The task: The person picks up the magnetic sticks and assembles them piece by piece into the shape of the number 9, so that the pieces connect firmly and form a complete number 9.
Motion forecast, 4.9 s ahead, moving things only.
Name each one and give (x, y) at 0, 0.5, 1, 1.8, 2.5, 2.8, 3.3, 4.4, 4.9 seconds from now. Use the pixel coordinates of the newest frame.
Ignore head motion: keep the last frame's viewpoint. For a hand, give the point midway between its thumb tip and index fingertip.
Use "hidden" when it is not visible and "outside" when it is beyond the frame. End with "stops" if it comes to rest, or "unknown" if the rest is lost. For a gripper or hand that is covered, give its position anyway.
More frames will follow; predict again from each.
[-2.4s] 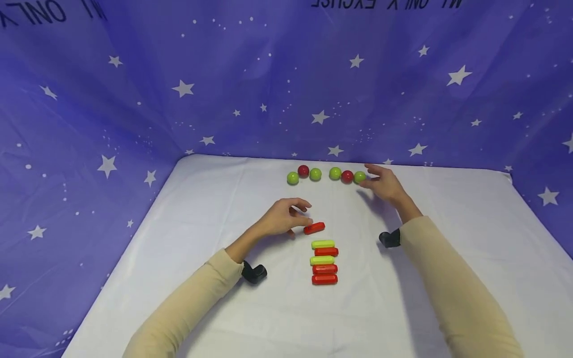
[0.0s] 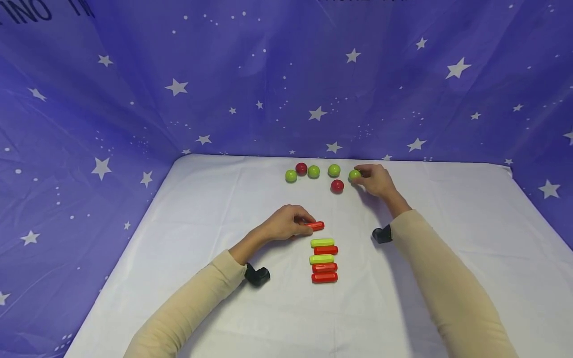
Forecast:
red magnetic stick: (314, 227) (313, 224) (312, 222) (310, 222) (317, 215) (321, 211) (325, 207) stops
green magnetic ball: (355, 176) (356, 182) (345, 201) (344, 212) stops
left hand: (312, 229) (312, 227) (310, 226) (308, 225) (316, 216) (318, 213) (324, 209) stops
right hand: (354, 174) (354, 181) (343, 203) (342, 213) stops

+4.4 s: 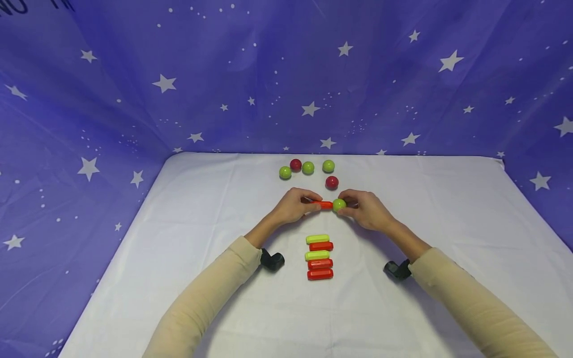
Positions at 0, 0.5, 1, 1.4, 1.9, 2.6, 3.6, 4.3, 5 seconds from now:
green magnetic ball: (285, 173) (285, 173) (285, 173) (285, 173) (285, 173) (285, 173) (286, 172) (285, 180) (292, 193)
left hand: (321, 205) (319, 205) (312, 201) (300, 190) (289, 177) (280, 167) (286, 171) (286, 175) (293, 191)

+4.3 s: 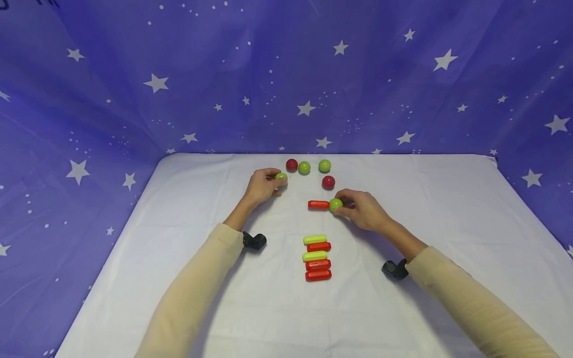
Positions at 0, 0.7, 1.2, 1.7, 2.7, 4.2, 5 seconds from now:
green magnetic ball: (281, 180) (288, 193) (293, 204) (297, 206) stops
left hand: (282, 175) (290, 191) (295, 203) (299, 205) (302, 204) (306, 218) (306, 235)

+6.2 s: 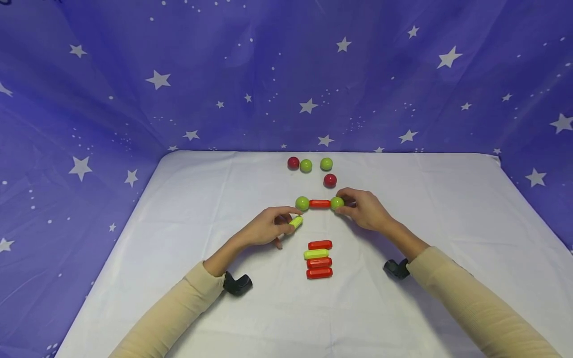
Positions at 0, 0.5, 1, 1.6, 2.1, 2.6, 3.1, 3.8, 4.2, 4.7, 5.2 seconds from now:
left hand: (297, 223) (299, 223) (301, 218) (300, 212) (301, 212) (300, 213) (297, 210) (289, 159) (294, 158) (295, 162) (293, 163)

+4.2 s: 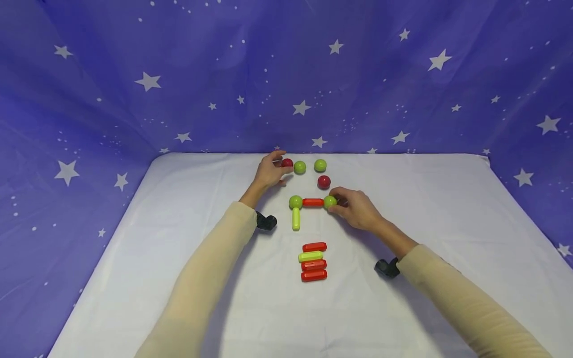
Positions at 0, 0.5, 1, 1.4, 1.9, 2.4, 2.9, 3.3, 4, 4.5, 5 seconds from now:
red magnetic ball: (287, 164) (287, 165) (286, 166) (285, 170) (287, 176) (291, 194) (293, 218) (294, 228) stops
left hand: (287, 159) (289, 163) (287, 164) (286, 167) (288, 175) (291, 193) (294, 219) (295, 231) (297, 235) stops

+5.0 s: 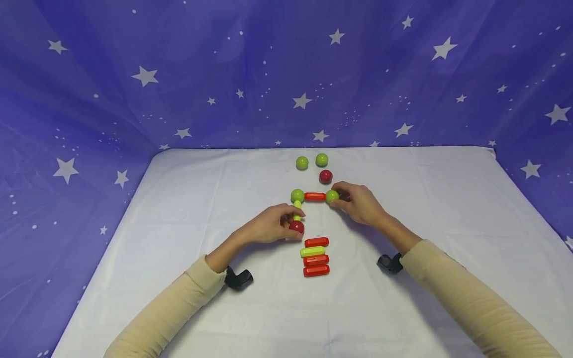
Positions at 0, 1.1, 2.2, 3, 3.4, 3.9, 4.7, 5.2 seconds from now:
red magnetic stick: (316, 242) (316, 242) (316, 242) (325, 233) (322, 231) (314, 228) stops

